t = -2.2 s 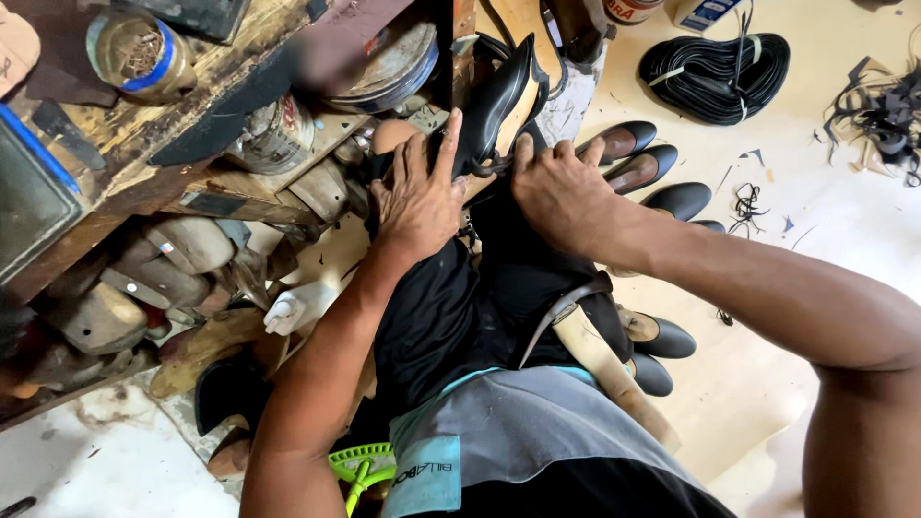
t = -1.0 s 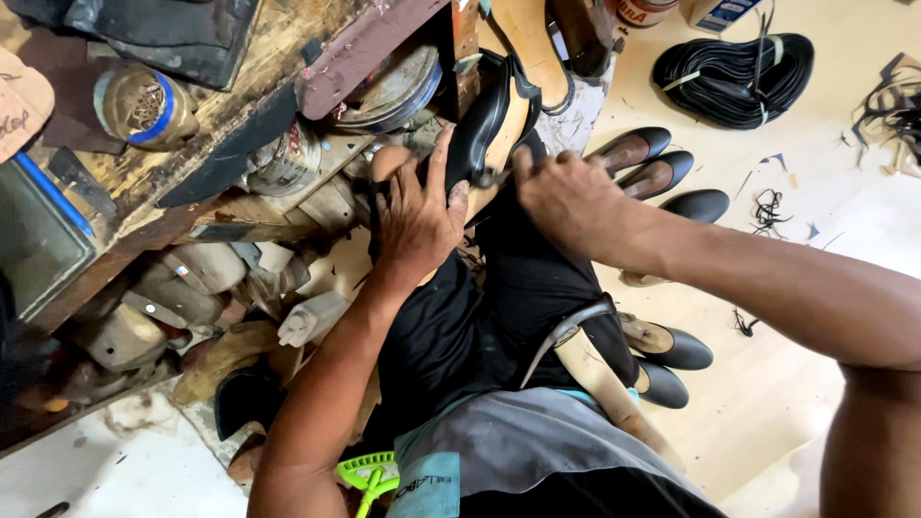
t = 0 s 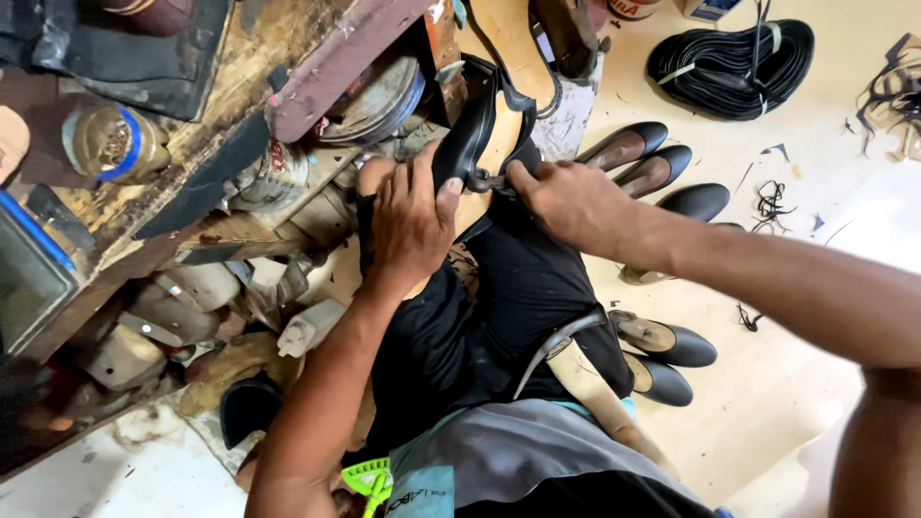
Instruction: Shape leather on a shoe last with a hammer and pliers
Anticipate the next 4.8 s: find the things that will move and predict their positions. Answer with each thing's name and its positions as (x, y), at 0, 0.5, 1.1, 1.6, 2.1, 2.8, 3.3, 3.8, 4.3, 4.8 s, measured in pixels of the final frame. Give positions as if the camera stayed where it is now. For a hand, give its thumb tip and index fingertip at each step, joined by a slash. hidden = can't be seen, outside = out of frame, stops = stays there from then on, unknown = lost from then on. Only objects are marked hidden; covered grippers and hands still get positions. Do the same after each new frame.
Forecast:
wooden shoe last with black leather upper: (469, 165) (475, 172) (467, 192) (451, 232) (463, 226) (448, 229) (445, 246) (449, 237) (446, 238) (448, 227)
black metal pliers: (498, 184) (503, 199) outside outside stops
wooden-handled hammer: (587, 386) (587, 386) (587, 386) (587, 386) (559, 308) (522, 301) (492, 298) (469, 301) (502, 358) (464, 342)
left hand: (457, 177)/(433, 141) (472, 169)/(449, 149) (475, 175)/(445, 150) (423, 213)/(417, 211) (455, 227)/(418, 205) (425, 281)/(427, 211) (364, 233)/(421, 193) (374, 221)/(427, 188) (363, 223)/(426, 189) (367, 217)/(405, 198)
right hand: (530, 195)/(519, 174) (532, 206)/(527, 191) (416, 42)/(401, 13) (565, 362)/(558, 323) (570, 358)/(553, 300) (510, 300)/(512, 278) (539, 298)/(514, 270) (522, 299)/(497, 270) (526, 324)/(502, 294) (523, 329)/(501, 304)

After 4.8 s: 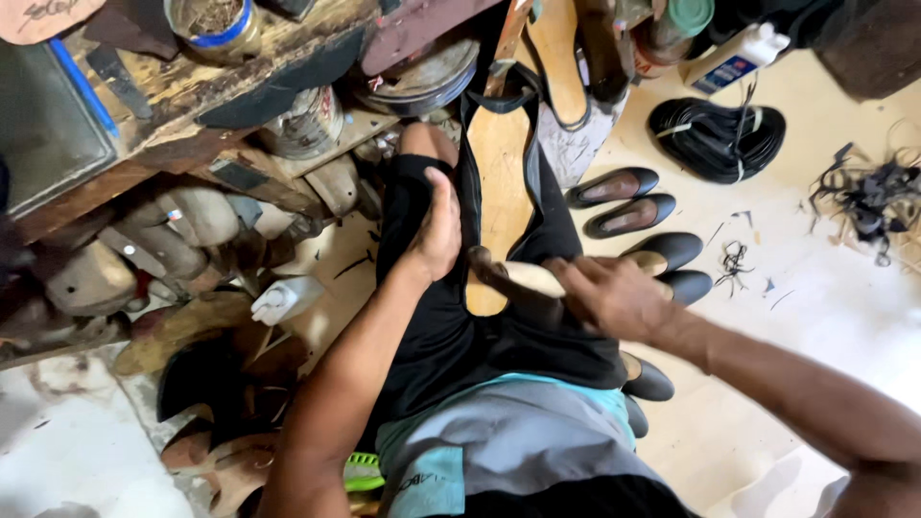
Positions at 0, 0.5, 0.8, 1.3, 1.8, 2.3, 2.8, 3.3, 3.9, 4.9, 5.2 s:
wooden shoe last with black leather upper: (498, 194) (499, 196) (509, 195) (482, 203) (490, 193) (459, 172) (480, 173) (461, 174) (461, 176) (459, 170) (462, 165)
black metal pliers: outside outside outside outside outside (536, 198) (485, 248) (481, 245) (479, 225) (455, 221) (453, 217)
wooden-handled hammer: (530, 282) (575, 330) (607, 371) stops
left hand: (433, 161)/(454, 163) (500, 197)/(468, 160) (517, 198)/(492, 163) (392, 226)/(377, 184) (472, 215)/(458, 161) (451, 180)/(452, 142) (459, 206)/(463, 161) (413, 193)/(429, 151) (428, 197)/(449, 162) (431, 185)/(429, 157) (434, 181)/(437, 148)
right hand: (567, 293)/(547, 268) (602, 360)/(585, 342) (598, 333)/(605, 305) (572, 201)/(573, 168) outside (515, 203)/(510, 213) (476, 239)/(473, 253) (473, 245)/(461, 270) (463, 241)/(467, 268) (485, 228)/(487, 205) (487, 231)/(482, 206)

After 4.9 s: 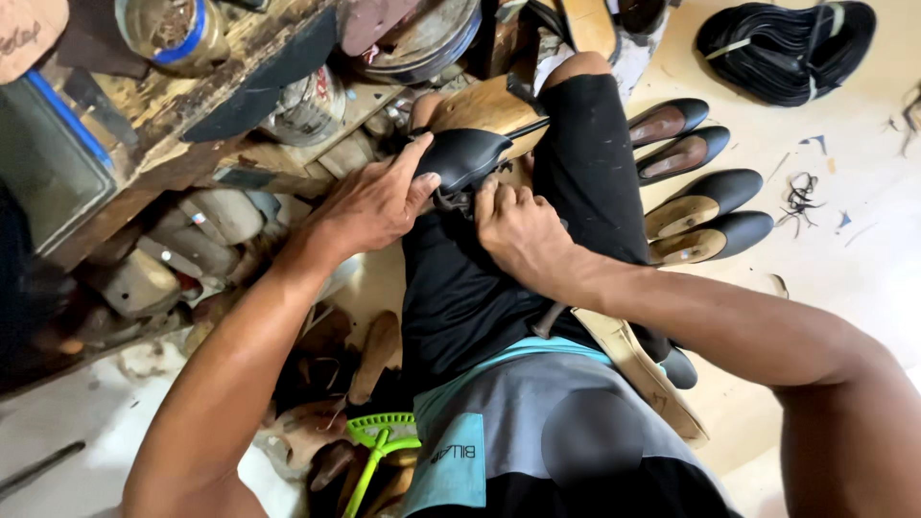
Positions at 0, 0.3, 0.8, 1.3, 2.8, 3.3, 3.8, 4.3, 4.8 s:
wooden shoe last with black leather upper: (460, 151) (463, 146) (466, 150) (470, 146) (474, 152) (479, 144) (489, 162) (560, 185) (554, 182)
black metal pliers: (463, 204) (465, 196) (466, 203) (480, 191) (495, 191) (505, 174) (541, 175) (599, 197) (594, 176)
left hand: (431, 173)/(429, 139) (433, 169)/(435, 129) (441, 176)/(442, 129) (450, 174)/(454, 122) (468, 170)/(475, 118) (474, 161)/(485, 113) (489, 165)/(506, 109) (558, 194)/(556, 129) (560, 161)/(540, 104)
right hand: (496, 208)/(496, 183) (500, 209)/(493, 182) (492, 211)/(490, 185) (502, 199)/(503, 184) (508, 204)/(509, 181) (520, 191)/(522, 168) (532, 201)/(537, 174) (625, 211)/(612, 191) (626, 186)/(611, 167)

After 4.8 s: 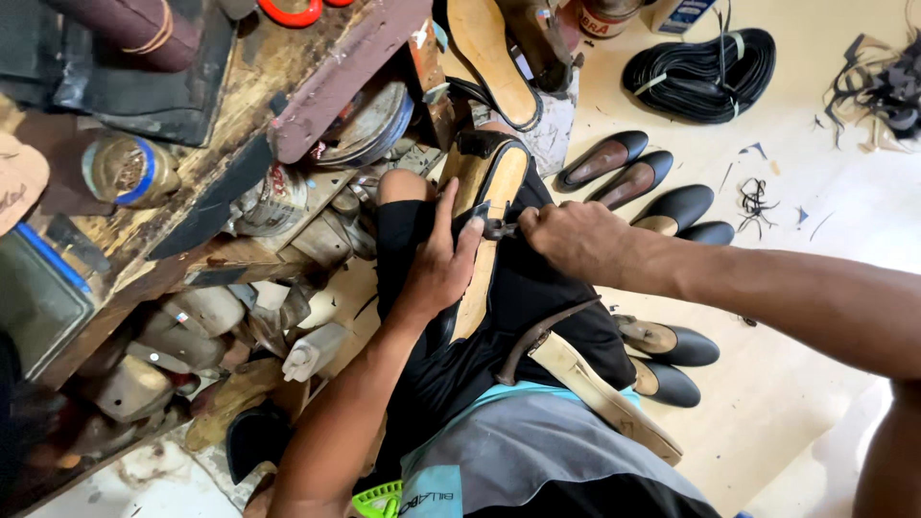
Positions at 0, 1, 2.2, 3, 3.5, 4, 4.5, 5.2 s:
wooden shoe last with black leather upper: (479, 237) (450, 232) (467, 243) (466, 248) (411, 247) (372, 264) (400, 252) (423, 229)
black metal pliers: (505, 229) hidden (317, 7) (317, 7) (317, 7) (316, 14) (427, 290) (434, 265)
wooden-handled hammer: (587, 386) (587, 386) (531, 229) (546, 206) (598, 395) stops
left hand: (477, 220)/(456, 173) (442, 208)/(421, 178) (422, 230)/(432, 162) (426, 203)/(432, 164) (422, 275)/(424, 184) (351, 291)/(352, 232) (375, 252)/(390, 225) (403, 251)/(395, 224)
right hand: (552, 229)/(537, 213) (524, 299)/(535, 289) (543, 257)/(545, 243) (550, 260)/(549, 248) (518, 200)/(520, 199) (332, 33)/(332, 3) (457, 306)/(449, 282) (470, 277)/(469, 263)

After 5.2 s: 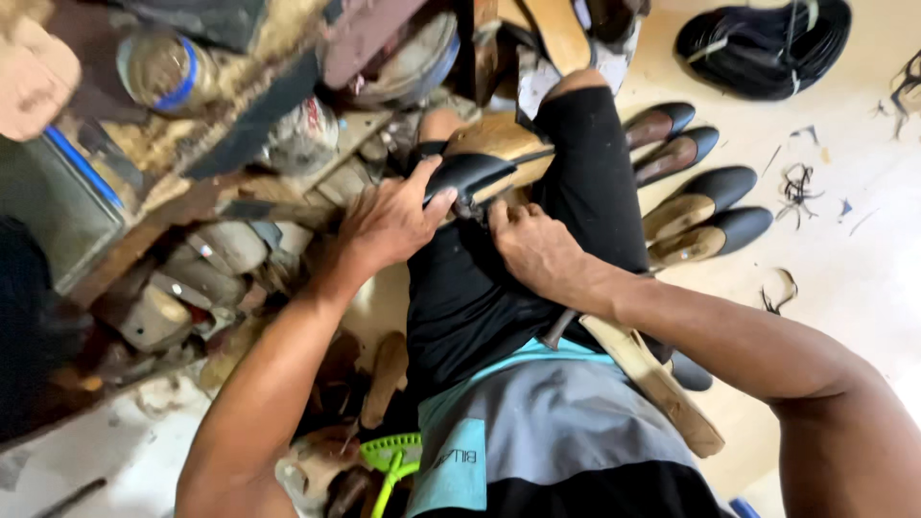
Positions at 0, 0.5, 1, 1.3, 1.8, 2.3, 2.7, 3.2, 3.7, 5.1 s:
wooden shoe last with black leather upper: (468, 173) (487, 169) (488, 166) (487, 166) (468, 180) (459, 183) (413, 220) (509, 195) stops
black metal pliers: (475, 213) (497, 209) (512, 207) (536, 211) (497, 101) outside stops
wooden-handled hammer: (633, 367) (633, 367) (633, 367) (633, 367) (633, 367) (633, 367) (633, 367) (667, 299) (635, 160) (684, 284)
left hand: (447, 193)/(436, 166) (462, 188)/(452, 156) (473, 178)/(464, 149) (474, 177)/(468, 146) (468, 201)/(449, 158) (450, 216)/(394, 142) (398, 212)/(354, 191) (475, 141)/(481, 138) (483, 142)/(472, 146) (510, 194)/(480, 173)
right hand: (504, 232)/(505, 218) (507, 230)/(511, 226) (503, 224)/(511, 236) (526, 230)/(544, 244) outside (502, 214)/(459, 145) (503, 301)/(485, 224) (660, 338)/(666, 309) (621, 223)/(629, 179) (663, 287)/(661, 265)

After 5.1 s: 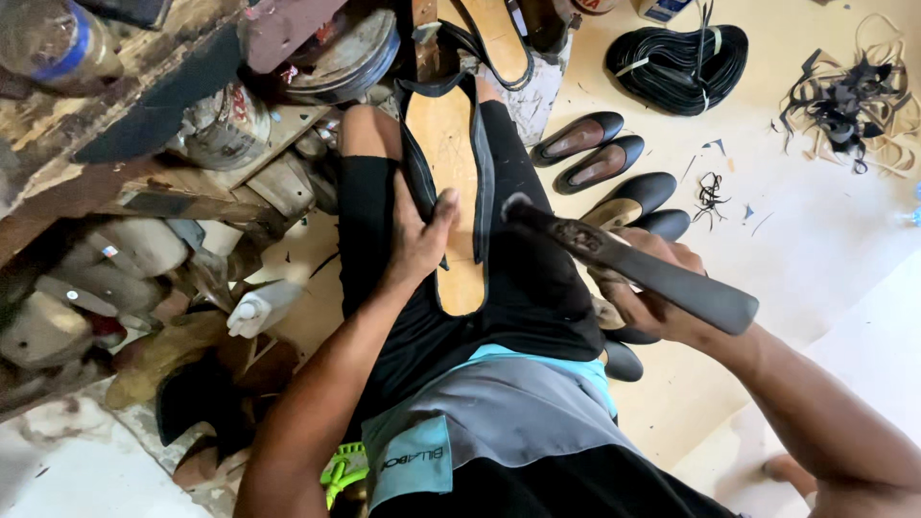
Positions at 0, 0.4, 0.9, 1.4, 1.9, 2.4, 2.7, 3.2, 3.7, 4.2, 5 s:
wooden shoe last with black leather upper: (449, 194) (447, 169) (440, 171) (443, 178) (432, 187) (425, 214) (413, 224) (389, 213) (389, 203) (398, 211) (400, 270)
wooden-handled hammer: (612, 266) (559, 273) (536, 243) (608, 178) (577, 383) (543, 368) stops
left hand: (452, 190)/(421, 168) (424, 144)/(417, 136) (413, 145)/(415, 139) (425, 147)/(426, 148) (401, 153)/(410, 145) (342, 199)/(392, 154) (351, 196)/(412, 176) (377, 203)/(413, 196) (352, 182)/(409, 177) (365, 184)/(422, 171) (398, 284)/(384, 233)
right hand: (595, 276)/(593, 254) (562, 283)/(563, 269) (556, 278)/(572, 266) (566, 212)/(575, 194) (565, 330)/(586, 344) (454, 333)/(488, 251) (433, 350)/(460, 241) (423, 313)/(446, 233) (477, 253)/(443, 212) (432, 248)/(431, 173) (400, 270)/(416, 177)

